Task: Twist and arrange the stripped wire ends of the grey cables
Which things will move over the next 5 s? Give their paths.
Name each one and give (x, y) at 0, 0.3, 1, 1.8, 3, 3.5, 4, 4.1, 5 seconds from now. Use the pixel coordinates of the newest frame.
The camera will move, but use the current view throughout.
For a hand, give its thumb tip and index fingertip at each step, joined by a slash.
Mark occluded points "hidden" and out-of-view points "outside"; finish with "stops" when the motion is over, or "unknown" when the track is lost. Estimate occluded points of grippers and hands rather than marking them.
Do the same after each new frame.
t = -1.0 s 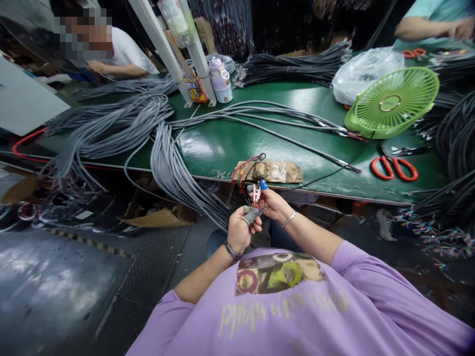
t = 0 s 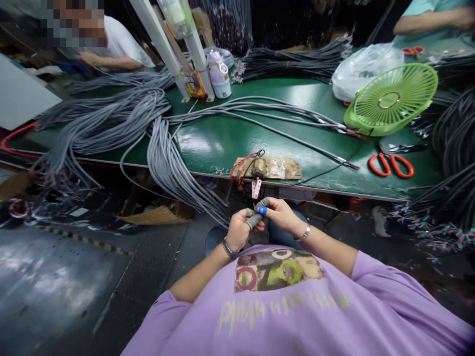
left hand: (261, 215)/(259, 219) (259, 214)/(257, 217) (252, 208)/(250, 212) (259, 205)/(256, 210) (259, 205)/(255, 211) (252, 206)/(251, 210) (254, 205)/(253, 210) (254, 206)/(252, 210) (257, 211)/(256, 215)
right hand: (257, 210)/(257, 211) (253, 208)/(255, 210) (260, 201)/(260, 206) (259, 174)/(253, 187) (262, 175)/(253, 187) (261, 177)/(253, 187) (262, 178)/(253, 190) (264, 178)/(254, 192) (258, 208)/(259, 208)

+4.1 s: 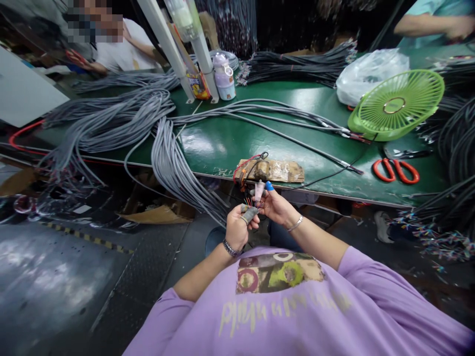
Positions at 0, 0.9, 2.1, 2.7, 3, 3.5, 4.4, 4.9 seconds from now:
right hand: (267, 181)/(257, 195) (260, 211)/(261, 210) (253, 212)/(256, 211) (260, 202)/(261, 207) (264, 181)/(256, 193) (261, 181)/(256, 191) (264, 181)/(257, 193) (266, 189)/(257, 202)

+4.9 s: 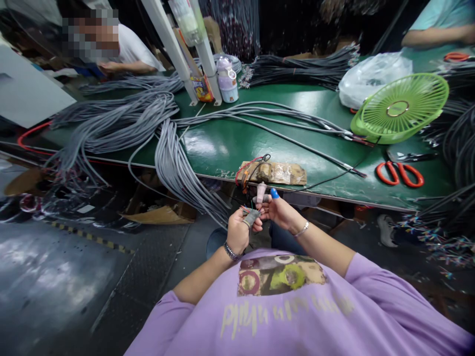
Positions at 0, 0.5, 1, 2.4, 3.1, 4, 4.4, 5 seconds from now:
right hand: (268, 190)/(259, 203) (257, 211)/(261, 212) (270, 188)/(264, 199) (264, 184)/(260, 194) (268, 185)/(263, 195) (270, 181)/(260, 194) (267, 182)/(258, 193) (272, 181)/(259, 193)

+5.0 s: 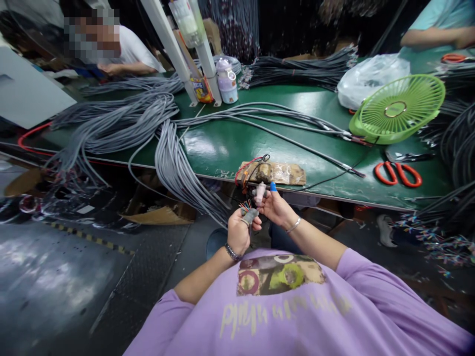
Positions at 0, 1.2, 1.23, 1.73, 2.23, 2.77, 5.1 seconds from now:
right hand: (272, 181)/(259, 193) (269, 183)/(258, 193) (270, 184)/(259, 195) (260, 207)/(263, 211) (264, 187)/(259, 196) (265, 178)/(256, 189) (274, 220)/(273, 223)

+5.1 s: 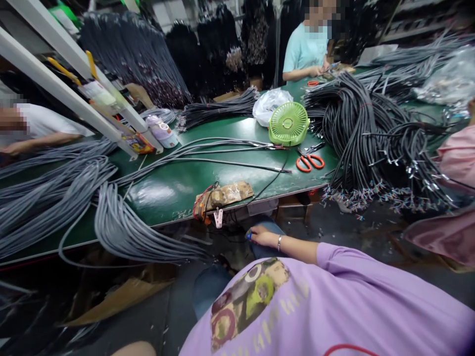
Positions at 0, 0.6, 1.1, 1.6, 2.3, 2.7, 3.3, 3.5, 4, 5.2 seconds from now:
thin bunch of grey cables: (204, 151) (204, 151) (204, 151) (204, 151) (204, 151) (189, 146) (193, 156) (185, 160) hidden (159, 251)
right hand: (249, 237)/(249, 240) (250, 237)/(250, 240) (250, 237)/(252, 240) (248, 229)/(249, 231) (251, 167)/(245, 165) (242, 150)/(246, 140) (239, 159)/(243, 153) (236, 162)/(240, 156) unknown

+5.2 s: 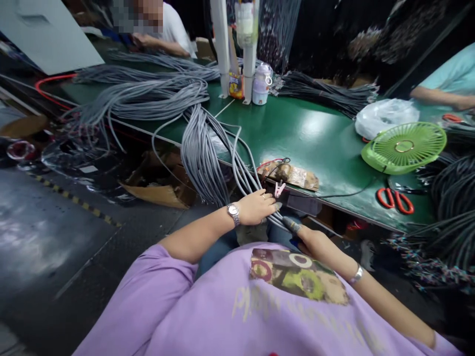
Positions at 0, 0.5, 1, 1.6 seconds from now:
right hand: (299, 241)/(285, 223) (306, 238)/(299, 235) (309, 244)/(299, 235) (308, 255)/(305, 251)

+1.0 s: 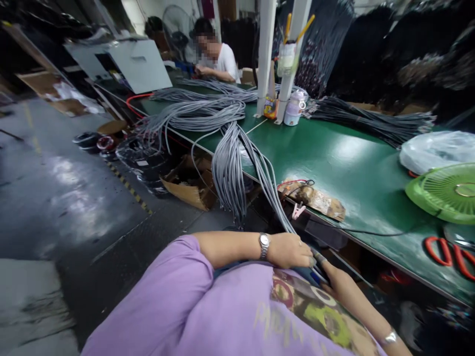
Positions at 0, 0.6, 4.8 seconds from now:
right hand: (324, 280)/(314, 267) (322, 293)/(319, 288) unknown

